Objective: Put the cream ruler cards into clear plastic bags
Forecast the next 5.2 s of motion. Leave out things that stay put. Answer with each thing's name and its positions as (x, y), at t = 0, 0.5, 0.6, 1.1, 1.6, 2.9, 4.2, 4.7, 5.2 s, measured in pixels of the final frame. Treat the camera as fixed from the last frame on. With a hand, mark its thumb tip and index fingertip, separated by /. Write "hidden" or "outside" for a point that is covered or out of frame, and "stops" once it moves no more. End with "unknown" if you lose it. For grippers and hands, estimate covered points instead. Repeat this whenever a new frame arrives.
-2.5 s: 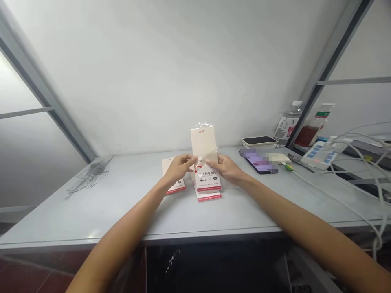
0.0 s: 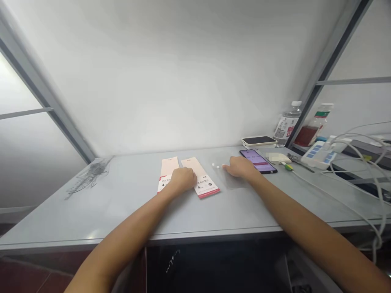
cream ruler card with red label: (200, 177) (205, 164) stops
clear plastic bag: (200, 177) (205, 162) stops
left hand: (194, 176)/(190, 181) (199, 161)/(193, 167) (201, 162)/(194, 168) (199, 163)/(198, 171) (199, 167)/(196, 175) (197, 166)/(196, 175) (198, 164)/(196, 174) (200, 163)/(200, 173) (198, 162)/(195, 172)
right hand: (224, 165)/(231, 165) (203, 165)/(202, 171) (203, 165)/(202, 169) (205, 165)/(208, 171) (205, 167)/(208, 174) (204, 169)/(209, 177) stops

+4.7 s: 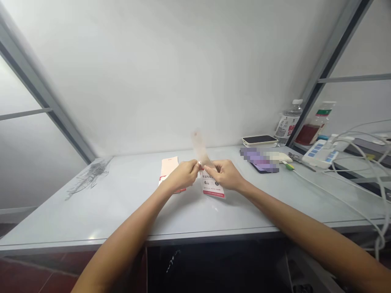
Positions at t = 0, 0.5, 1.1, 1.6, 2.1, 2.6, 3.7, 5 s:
cream ruler card with red label: (207, 167) (206, 166) (206, 164) (206, 165) (206, 165) (206, 161) (194, 155) (173, 173)
clear plastic bag: (207, 165) (206, 164) (206, 162) (206, 163) (206, 164) (206, 159) (213, 154) (227, 172)
left hand: (200, 164)/(200, 174) (198, 163)/(195, 173) (199, 162)/(197, 172) (199, 164)/(197, 173) (200, 165)/(196, 174) (196, 159)/(194, 168) (185, 149)/(186, 158) (182, 174)/(170, 177)
right hand: (205, 168)/(214, 177) (204, 168)/(212, 177) (205, 167)/(214, 175) (205, 168)/(216, 176) (205, 169)/(214, 179) (204, 165)/(207, 172) (211, 157)/(208, 161) (219, 173)/(230, 171)

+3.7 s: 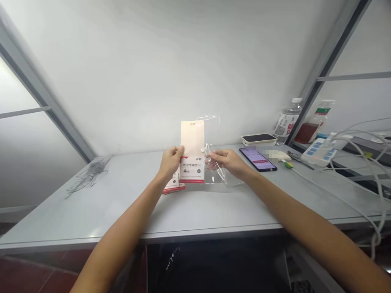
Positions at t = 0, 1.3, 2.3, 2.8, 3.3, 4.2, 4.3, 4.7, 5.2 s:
cream ruler card with red label: (192, 152) (172, 171) (200, 152) (195, 152) (180, 144) (173, 140) stops
clear plastic bag: (211, 151) (225, 170) (210, 153) (214, 156) (212, 158) (209, 156) stops
left hand: (184, 147)/(184, 156) (181, 172)/(169, 175) (199, 153)/(199, 155) (195, 153)/(194, 157) (182, 144)/(181, 150) (174, 142)/(176, 144) (176, 143)/(178, 145) (174, 142)/(177, 144) (174, 142)/(176, 142)
right hand: (209, 155)/(207, 159) (217, 170)/(228, 169) (206, 157)/(208, 144) (207, 155)/(207, 157) (206, 156)/(209, 157) (205, 157)/(205, 157) (205, 157)/(205, 157) (205, 156)/(202, 154) (205, 157)/(200, 152)

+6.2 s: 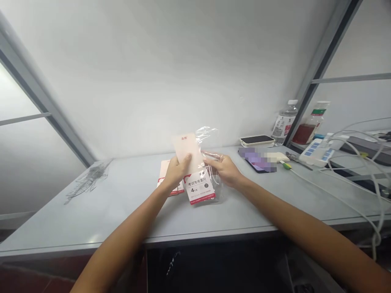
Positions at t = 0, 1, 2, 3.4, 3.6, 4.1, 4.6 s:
cream ruler card with red label: (194, 169) (197, 174) (197, 175) (204, 163) stops
left hand: (192, 155)/(194, 155) (195, 160)/(196, 159) (196, 159)/(194, 154) (201, 166)/(190, 168) (198, 161)/(188, 165) (195, 159)/(190, 167) (196, 161)/(195, 171)
right hand: (205, 159)/(201, 151) (206, 158)/(203, 150) (202, 162)/(200, 159) (204, 162)/(201, 160) (204, 163)/(201, 161) (203, 165)/(200, 161) (200, 167)/(198, 164)

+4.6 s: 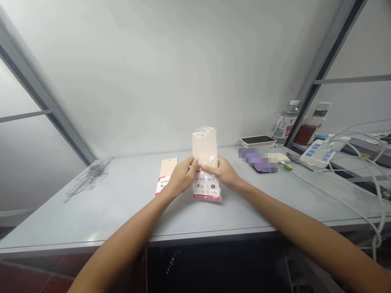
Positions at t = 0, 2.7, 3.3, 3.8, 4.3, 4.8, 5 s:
cream ruler card with red label: (167, 174) (171, 173) (208, 162) (209, 156) (203, 151) (190, 151) (189, 148)
cream ruler card with red label: (206, 164) (205, 189) stops
clear plastic bag: hidden hidden (210, 159) (210, 159) (213, 152) (214, 159) (216, 160)
clear plastic bag: (206, 164) (205, 189) stops
left hand: (198, 161)/(196, 171) (179, 179)/(166, 169) (209, 170)/(203, 156) (207, 169)/(202, 156) (203, 163)/(197, 155) (196, 156)/(190, 148) (196, 155)/(189, 146)

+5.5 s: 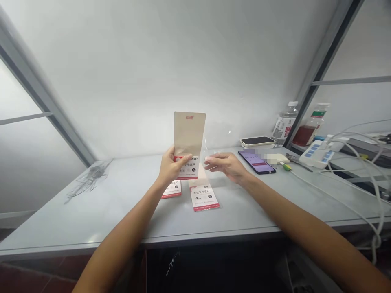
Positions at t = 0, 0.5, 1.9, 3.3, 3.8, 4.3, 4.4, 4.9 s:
cream ruler card with red label: (188, 146) (178, 143) (194, 153) (198, 165) (198, 167) (198, 168) (198, 168) (197, 175)
clear plastic bag: (218, 155) (215, 159) (218, 153) (217, 161) (215, 163) (215, 164) (215, 164) (211, 166)
left hand: (192, 156)/(188, 148) (185, 149)/(179, 143) (198, 160)/(194, 156) (196, 158)/(195, 164) (196, 160)/(194, 168) unknown
right hand: (208, 160)/(206, 161) (205, 163)/(202, 162) (208, 153)/(205, 155) (212, 151)/(207, 150) (210, 151)/(206, 150) (212, 151)/(207, 150) (211, 152)/(207, 151) (204, 163)/(203, 161)

